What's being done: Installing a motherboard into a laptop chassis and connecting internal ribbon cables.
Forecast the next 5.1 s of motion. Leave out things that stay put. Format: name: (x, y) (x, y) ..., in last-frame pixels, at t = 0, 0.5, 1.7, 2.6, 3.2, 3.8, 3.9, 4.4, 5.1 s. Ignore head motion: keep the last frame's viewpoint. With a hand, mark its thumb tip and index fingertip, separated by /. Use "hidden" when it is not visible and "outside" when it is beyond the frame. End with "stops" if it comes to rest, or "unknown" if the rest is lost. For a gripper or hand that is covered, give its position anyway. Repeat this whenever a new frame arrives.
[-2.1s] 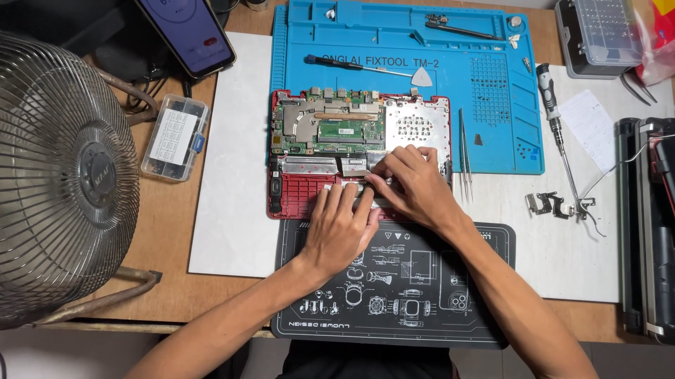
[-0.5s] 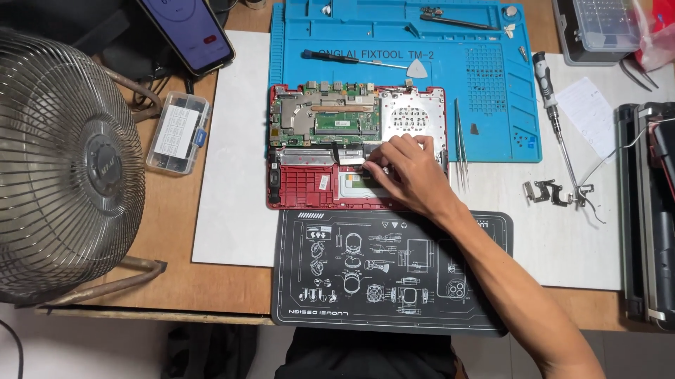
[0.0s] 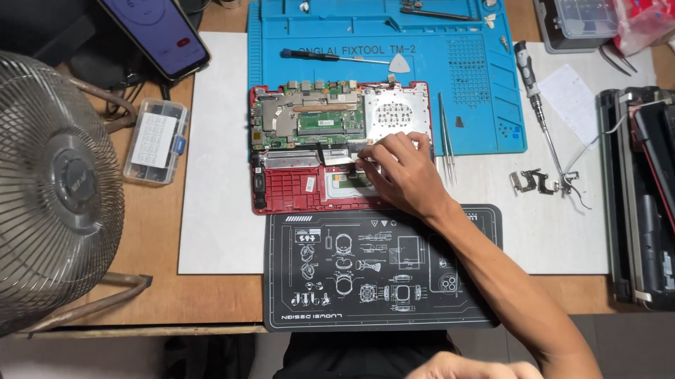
metal tweezers: (445, 138) (441, 115) (514, 122) (530, 172) (493, 177) (376, 184) (375, 186) (384, 184) (390, 181)
right hand: (363, 161)/(364, 157) (432, 131)/(440, 123) (511, 122)/(508, 112) (524, 167)/(527, 162) (481, 169)/(481, 171) (359, 177)/(359, 182) (362, 180)/(362, 186) (369, 177)/(369, 181) (374, 175)/(378, 176)

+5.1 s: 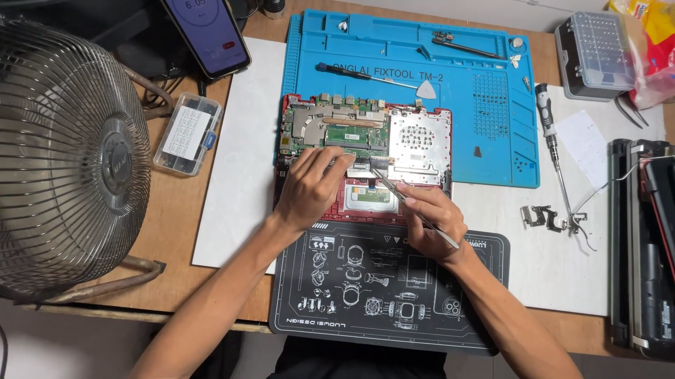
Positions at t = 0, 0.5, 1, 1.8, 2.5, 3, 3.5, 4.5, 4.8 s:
metal tweezers: (415, 208) (419, 207) (418, 208) (415, 212) (418, 212) (402, 213) (383, 204) stops
right hand: (400, 202)/(405, 203) (403, 201)/(408, 202) (403, 200)/(407, 202) (401, 208)/(402, 207) (406, 206)/(405, 209) (402, 208)/(391, 209) (386, 198)/(372, 197) stops

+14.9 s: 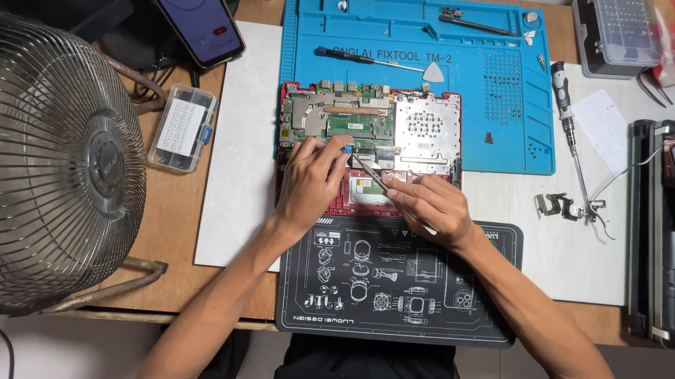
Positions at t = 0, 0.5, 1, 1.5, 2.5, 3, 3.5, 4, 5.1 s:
metal tweezers: (393, 195) (402, 192) (394, 194) (393, 188) (389, 188) (390, 188) (391, 189) (391, 189) (402, 181)
left hand: (345, 156)/(352, 149) (351, 169)/(357, 164) (347, 181)/(354, 165) (344, 188)/(354, 165) (340, 192)/(354, 166) (343, 188)/(354, 169) (344, 188)/(352, 169) (340, 193)/(352, 169) (343, 187)/(352, 170)

